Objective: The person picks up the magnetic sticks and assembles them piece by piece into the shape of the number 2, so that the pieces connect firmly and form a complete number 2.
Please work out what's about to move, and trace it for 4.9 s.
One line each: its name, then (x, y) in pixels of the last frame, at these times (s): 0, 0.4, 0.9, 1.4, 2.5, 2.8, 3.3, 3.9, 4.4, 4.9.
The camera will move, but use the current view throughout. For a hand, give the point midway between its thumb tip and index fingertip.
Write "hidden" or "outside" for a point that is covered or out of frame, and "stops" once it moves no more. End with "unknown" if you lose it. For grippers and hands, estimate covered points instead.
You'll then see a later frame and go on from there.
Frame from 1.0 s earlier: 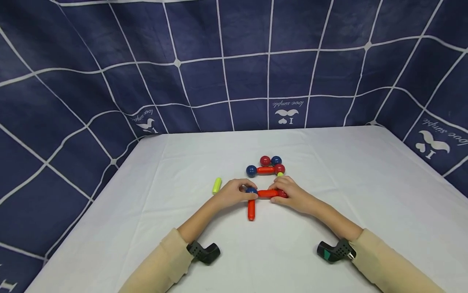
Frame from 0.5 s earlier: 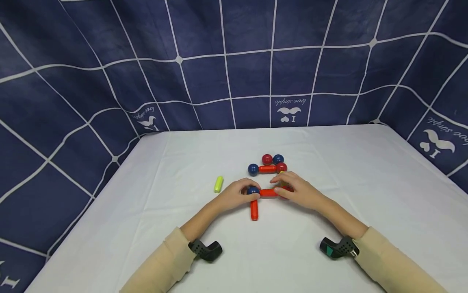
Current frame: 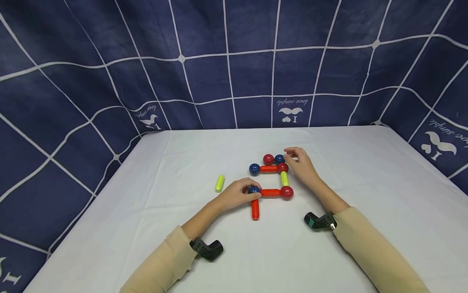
blue magnetic ball: (279, 160) (279, 159) (282, 155) (276, 162) (273, 210) (272, 215) (264, 225) (258, 228) stops
right hand: (283, 154) (277, 156) (281, 150) (273, 161) (269, 210) (266, 217) (259, 228) (254, 237) (252, 234) (268, 205)

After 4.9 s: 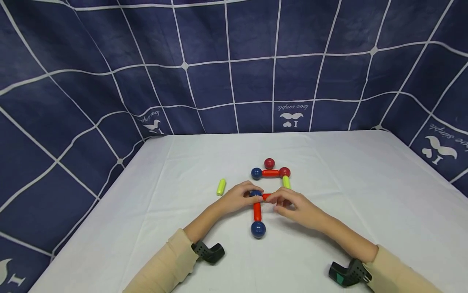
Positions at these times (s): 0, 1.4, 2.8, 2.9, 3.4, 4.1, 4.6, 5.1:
yellow-green magnetic stick: (222, 187) (221, 188) (275, 219) (278, 222) (279, 228) stops
left hand: (261, 197) (223, 178) (272, 224) (274, 228) (276, 235) stops
right hand: (269, 208) (283, 197) (283, 197) (283, 197) (283, 196) (287, 184) (280, 161) (269, 159)

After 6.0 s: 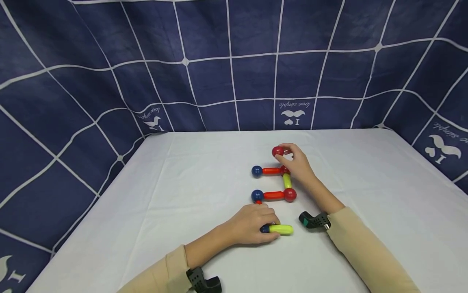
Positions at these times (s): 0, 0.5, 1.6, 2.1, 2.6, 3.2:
blue magnetic ball: (263, 229) (263, 229) (263, 229) (263, 229) (263, 229) (258, 220)
red magnetic ball: (278, 152) (297, 175) (299, 229) stops
left hand: (278, 235) (277, 234) (276, 235) (276, 236) (270, 227) (260, 227)
right hand: (277, 151) (292, 175) (292, 234) (291, 227) (296, 201) (285, 190)

